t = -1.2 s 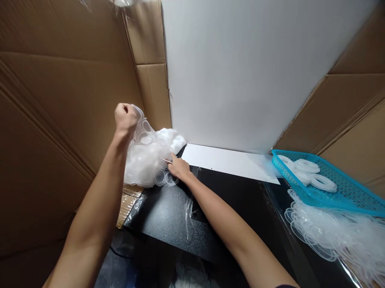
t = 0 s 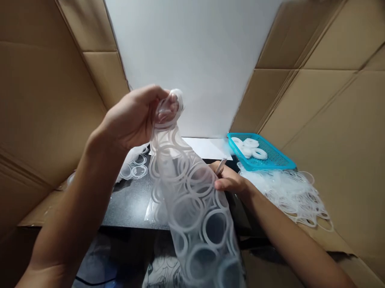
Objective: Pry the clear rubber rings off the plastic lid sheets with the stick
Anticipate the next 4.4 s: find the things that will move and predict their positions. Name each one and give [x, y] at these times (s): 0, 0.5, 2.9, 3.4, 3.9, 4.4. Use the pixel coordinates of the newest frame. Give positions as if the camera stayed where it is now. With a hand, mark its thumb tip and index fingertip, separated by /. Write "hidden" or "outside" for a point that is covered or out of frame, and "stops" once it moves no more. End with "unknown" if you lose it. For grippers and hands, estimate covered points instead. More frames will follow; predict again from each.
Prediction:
thin white stick: [221, 166] [213, 214] [206, 143] [218, 157] [235, 178] [232, 174]
clear sheet of rubber rings: [191, 200] [185, 199] [190, 169] [193, 164] [184, 164] [184, 164]
left hand: [166, 93]/[169, 100] [195, 148]/[186, 138] [167, 140]/[164, 138] [181, 162]/[180, 152] [171, 182]/[172, 166] [174, 180]/[174, 171]
right hand: [213, 187]/[212, 186] [208, 235]/[197, 204] [209, 144]/[208, 145] [212, 157]/[209, 164] [223, 180]/[221, 184] [222, 182]/[222, 185]

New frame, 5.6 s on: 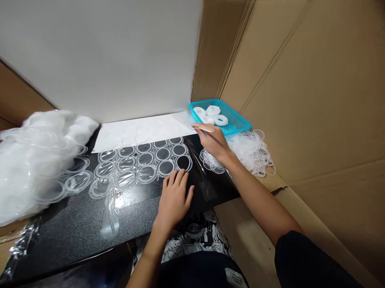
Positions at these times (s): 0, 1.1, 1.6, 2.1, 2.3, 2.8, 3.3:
thin white stick: [204, 130] [181, 160] [177, 139] [236, 150] [197, 143] [193, 141] [192, 146]
left hand: [192, 186]/[192, 173] [180, 193]/[175, 180] [181, 191]/[175, 180] [182, 190]/[180, 179] [195, 179]/[189, 166] [196, 173]/[189, 161] [196, 172]/[189, 160]
right hand: [197, 130]/[190, 129] [169, 170]/[167, 174] [171, 136]/[164, 134] [219, 152]/[215, 156] [186, 150]/[182, 152] stops

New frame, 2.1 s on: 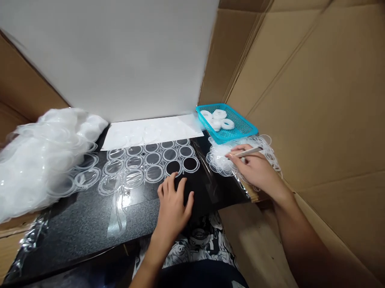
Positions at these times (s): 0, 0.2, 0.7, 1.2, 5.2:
thin white stick: [245, 153] [206, 144] [201, 143] [200, 147] hidden
left hand: [189, 191]/[187, 179] [203, 180]/[197, 168] [203, 174]/[196, 162] [203, 174]/[196, 162] [181, 180]/[178, 167]
right hand: [228, 154]/[224, 158] [195, 151]/[191, 153] [191, 150]/[189, 153] [191, 152]/[188, 153] unknown

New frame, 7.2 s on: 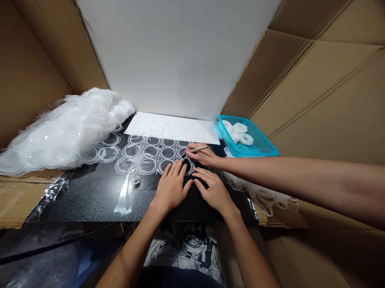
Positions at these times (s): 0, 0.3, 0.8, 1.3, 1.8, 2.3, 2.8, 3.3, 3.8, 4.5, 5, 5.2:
thin white stick: [197, 149] [209, 130] [192, 132] [182, 150] [182, 148] [182, 149] [186, 142] [165, 144] [165, 148] [164, 146] [165, 151] [165, 146]
left hand: [191, 179]/[186, 164] [190, 180]/[186, 165] [190, 180]/[187, 165] [190, 183]/[187, 166] [191, 183]/[187, 167] [191, 183]/[187, 167] [191, 183]/[187, 167] [191, 185]/[188, 168] [192, 186]/[189, 169] [191, 190]/[188, 171] [183, 191]/[186, 178] [170, 187]/[173, 176]
right hand: [196, 180]/[191, 175] [197, 179]/[192, 177] [200, 177]/[195, 177] [199, 177]/[196, 173] [200, 177]/[196, 173] [199, 177]/[196, 173] [197, 175]/[195, 172] [199, 175]/[198, 171] [200, 176]/[200, 172] [200, 174]/[198, 171] [200, 173]/[201, 164] [199, 174]/[199, 165]

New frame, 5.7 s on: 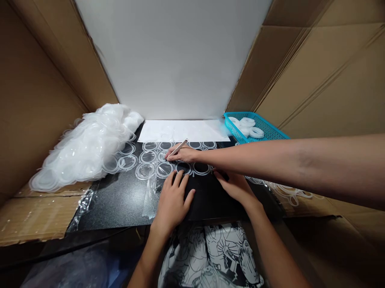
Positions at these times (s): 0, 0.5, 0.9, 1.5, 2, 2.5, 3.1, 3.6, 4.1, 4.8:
thin white stick: [177, 149] [177, 149] [171, 153] [222, 116] [316, 184] [287, 215] [207, 167] [206, 173] [204, 143] [223, 160]
left hand: [192, 188]/[189, 174] [192, 189]/[189, 174] [192, 189]/[189, 174] [191, 189]/[189, 174] [161, 178]/[158, 163] [148, 174]/[146, 174] [148, 180]/[145, 176] [148, 180]/[146, 177] [147, 179]/[145, 178] [148, 177]/[150, 175]
right hand: [216, 173]/[212, 167] [215, 172]/[212, 167] [215, 172]/[218, 160] [216, 171]/[213, 171] [216, 171]/[213, 171] [223, 184]/[217, 184] [217, 180]/[214, 174] [206, 161]/[203, 167] [194, 150]/[195, 152] [220, 160]/[216, 157]

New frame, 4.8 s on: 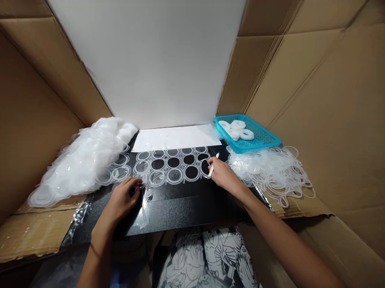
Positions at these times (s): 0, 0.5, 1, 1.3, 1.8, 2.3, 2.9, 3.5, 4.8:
thin white stick: [214, 165] [237, 153] [233, 161] [200, 133] [200, 128] [194, 127] [204, 168] [205, 170] [184, 171]
clear sheet of rubber rings: [174, 158] [183, 154] [186, 166] [183, 163] [182, 160] stops
left hand: [139, 187]/[143, 185] [150, 181]/[150, 183] [142, 175]/[139, 179] [159, 141]/[155, 137] [160, 134]/[155, 137] [161, 135]/[157, 135] [197, 201]/[199, 195] [200, 204]/[199, 192] [182, 207]/[182, 195]
right hand: [211, 166]/[207, 163] [232, 153]/[227, 146] [224, 164]/[223, 158] [196, 138]/[197, 133] [195, 129]/[195, 131] [191, 128]/[191, 128] [193, 178]/[193, 181] [194, 179]/[194, 181] [175, 183]/[172, 186]

